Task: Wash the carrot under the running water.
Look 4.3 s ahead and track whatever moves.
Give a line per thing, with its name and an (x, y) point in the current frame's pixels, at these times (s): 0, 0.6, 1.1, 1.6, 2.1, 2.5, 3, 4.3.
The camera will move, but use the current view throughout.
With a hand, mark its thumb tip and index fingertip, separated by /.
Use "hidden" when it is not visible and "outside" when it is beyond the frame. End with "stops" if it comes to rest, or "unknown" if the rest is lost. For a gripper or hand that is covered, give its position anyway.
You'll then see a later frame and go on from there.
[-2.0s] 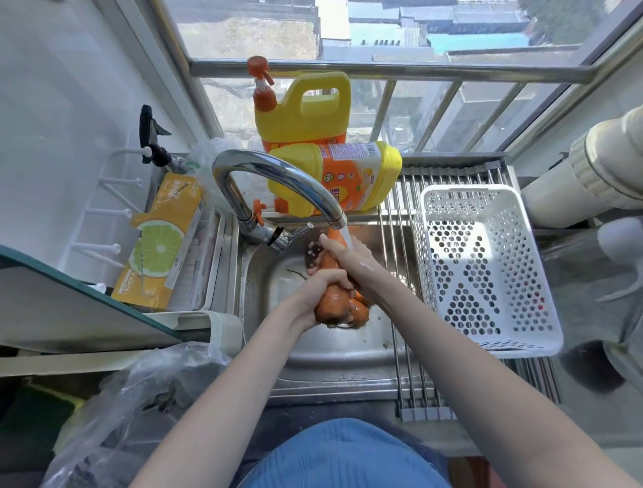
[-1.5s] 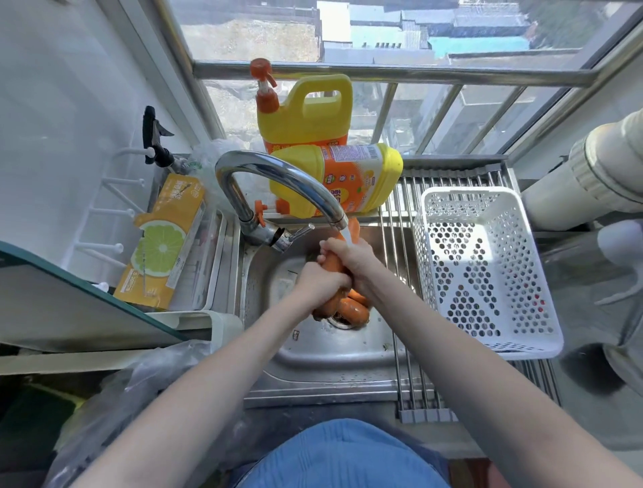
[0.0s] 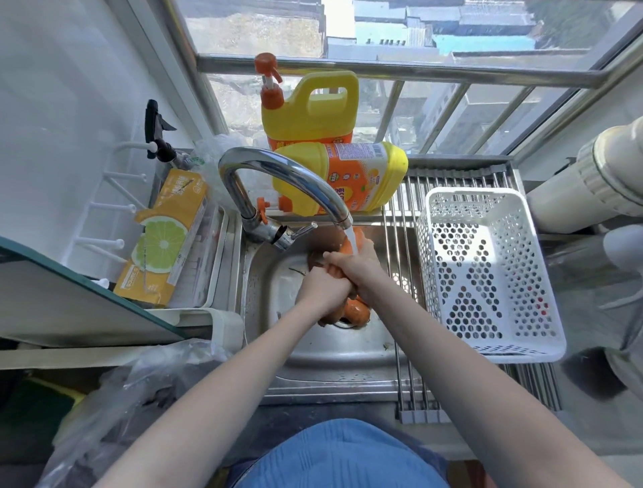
large orange carrot: (342, 274) (345, 289) (339, 276) (355, 283) (344, 282) (345, 289) (343, 291) (335, 292)
left hand: (356, 290)/(350, 289) (364, 290)/(366, 296) (330, 294)/(321, 286) (340, 274)/(333, 276) (358, 265)/(361, 294) (362, 312)/(358, 308) (369, 304)/(370, 294) (355, 304)/(352, 303)
right hand: (324, 255)/(343, 247) (340, 226)/(343, 236) (352, 239)/(349, 253) (363, 257)/(340, 298) (343, 245)/(343, 245) (342, 232)/(337, 243) (332, 230)/(319, 245) (329, 257)/(338, 243)

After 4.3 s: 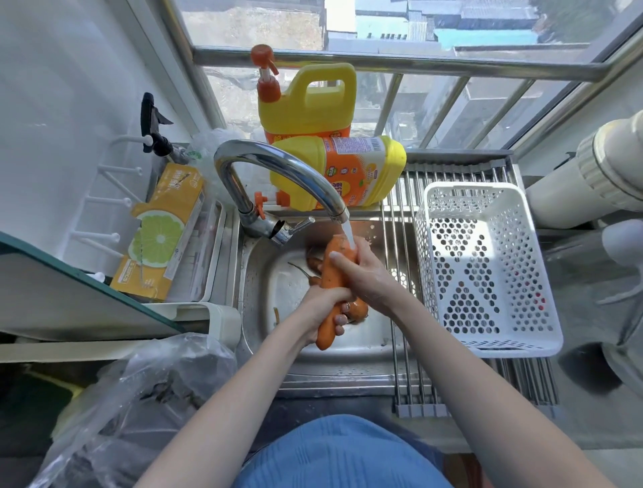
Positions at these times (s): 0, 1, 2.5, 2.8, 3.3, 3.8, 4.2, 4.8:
large orange carrot: (333, 287) (334, 293) (339, 288) (342, 273) (338, 262) (337, 260) (338, 263) (330, 259)
left hand: (352, 299)/(350, 297) (353, 300)/(351, 303) (358, 301)/(354, 298) (360, 285)/(355, 285) (346, 284)/(346, 261) (341, 275)/(325, 257) (345, 277)/(329, 258) (335, 262)/(320, 248)
right hand: (326, 252)/(336, 238) (333, 252)/(336, 248) (344, 245)/(343, 238) (342, 217)/(338, 223) (333, 255)/(336, 247) (333, 256)/(342, 245) (347, 242)/(348, 245) (331, 250)/(328, 250)

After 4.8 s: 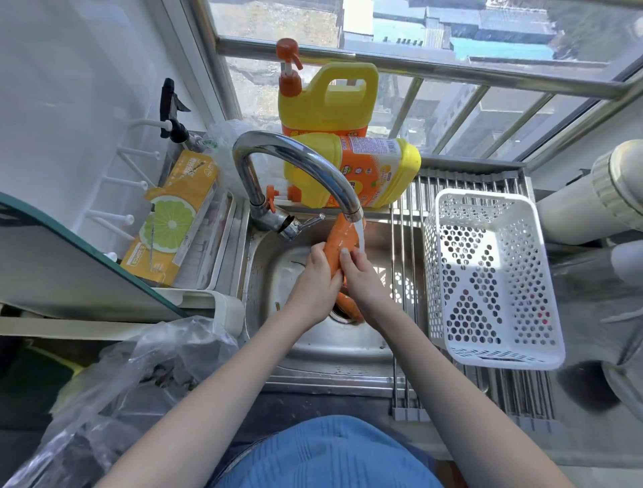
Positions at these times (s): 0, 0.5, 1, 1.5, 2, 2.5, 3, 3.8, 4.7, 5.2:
large orange carrot: (338, 257) (348, 252) (347, 251) (352, 251) (348, 267) (353, 272) (349, 254) (349, 260) (349, 264) (343, 268)
left hand: (342, 261)/(328, 245) (358, 257)/(343, 244) (357, 256)/(340, 242) (352, 265)/(342, 244) (360, 279)/(340, 265) (357, 243)/(372, 280) (362, 259)/(351, 260) (369, 272)/(359, 272) (349, 289)/(346, 283) (348, 285)/(345, 285)
right hand: (339, 248)/(336, 248) (344, 244)/(347, 249) (345, 248)/(349, 249) (345, 249)/(353, 253) (346, 212)/(346, 229) (364, 215)/(362, 224) (359, 211)/(353, 217) (363, 197)/(355, 204) (376, 216)/(354, 214) (378, 225)/(342, 227)

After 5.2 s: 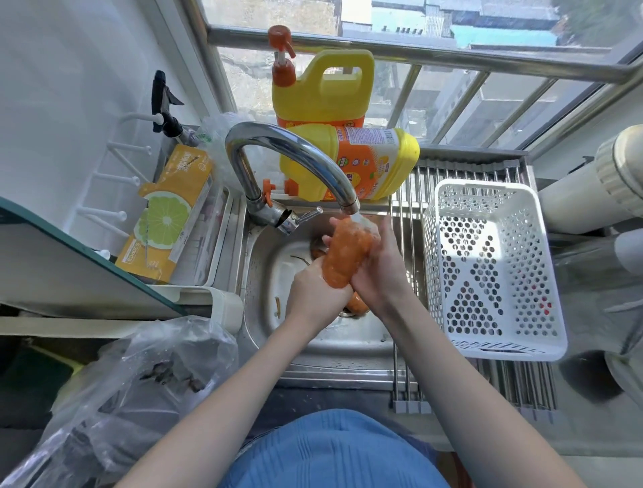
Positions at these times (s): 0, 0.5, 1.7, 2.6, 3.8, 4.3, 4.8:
large orange carrot: (342, 262) (335, 260) (337, 261) (339, 267) (347, 272) (346, 249) (354, 279)
left hand: (347, 279)/(344, 279) (350, 275)/(345, 273) (345, 274)/(341, 277) (357, 281)/(351, 289) (368, 286)/(363, 287) (364, 258)/(357, 265) (378, 276)/(379, 275)
right hand: (376, 217)/(340, 220) (352, 202)/(340, 198) (359, 210)/(344, 222) (335, 255)/(348, 221) (339, 214)/(347, 225) (331, 212)/(344, 212) (339, 218)/(335, 225)

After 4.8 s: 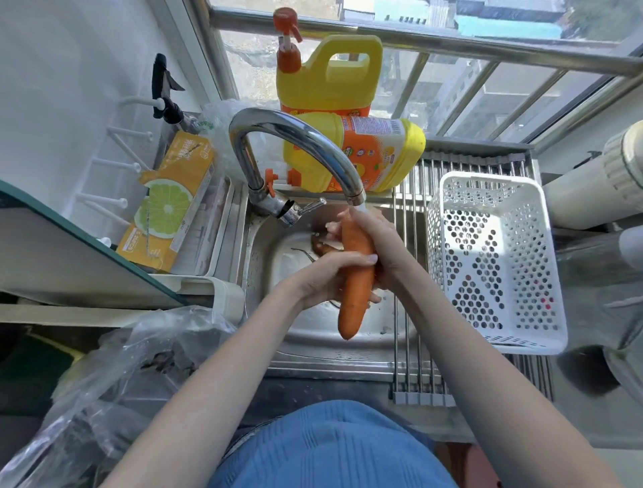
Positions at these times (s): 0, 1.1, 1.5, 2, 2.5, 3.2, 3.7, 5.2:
large orange carrot: (358, 272) (358, 239) (350, 251) (344, 263) (342, 266) (346, 263) (339, 252) (349, 257)
left hand: (383, 268)/(382, 268) (374, 236)/(367, 217) (363, 243)/(357, 217) (380, 241)/(367, 233) (358, 214)/(363, 271) (345, 206)/(368, 260) (340, 190)/(367, 250) (339, 198)/(377, 244)
right hand: (343, 209)/(339, 217) (346, 232)/(352, 218) (362, 219)/(356, 226) (367, 205)/(342, 211) (353, 221)/(334, 226) (342, 222)/(334, 221) (359, 205)/(334, 210) (360, 184)/(338, 208)

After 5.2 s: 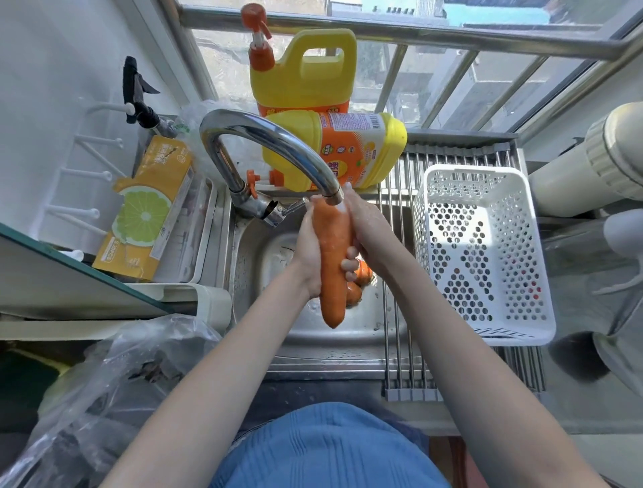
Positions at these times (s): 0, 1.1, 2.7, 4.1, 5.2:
large orange carrot: (333, 257) (336, 263) (322, 228) (320, 241) (321, 251)
left hand: (320, 197)/(360, 242) (355, 258)/(325, 248) (327, 209)/(341, 211) (341, 269)/(322, 279) (305, 226)/(331, 264)
right hand: (341, 182)/(320, 207) (332, 210)/(326, 217) (339, 186)/(319, 192) (344, 184)/(338, 201) (352, 194)/(335, 193)

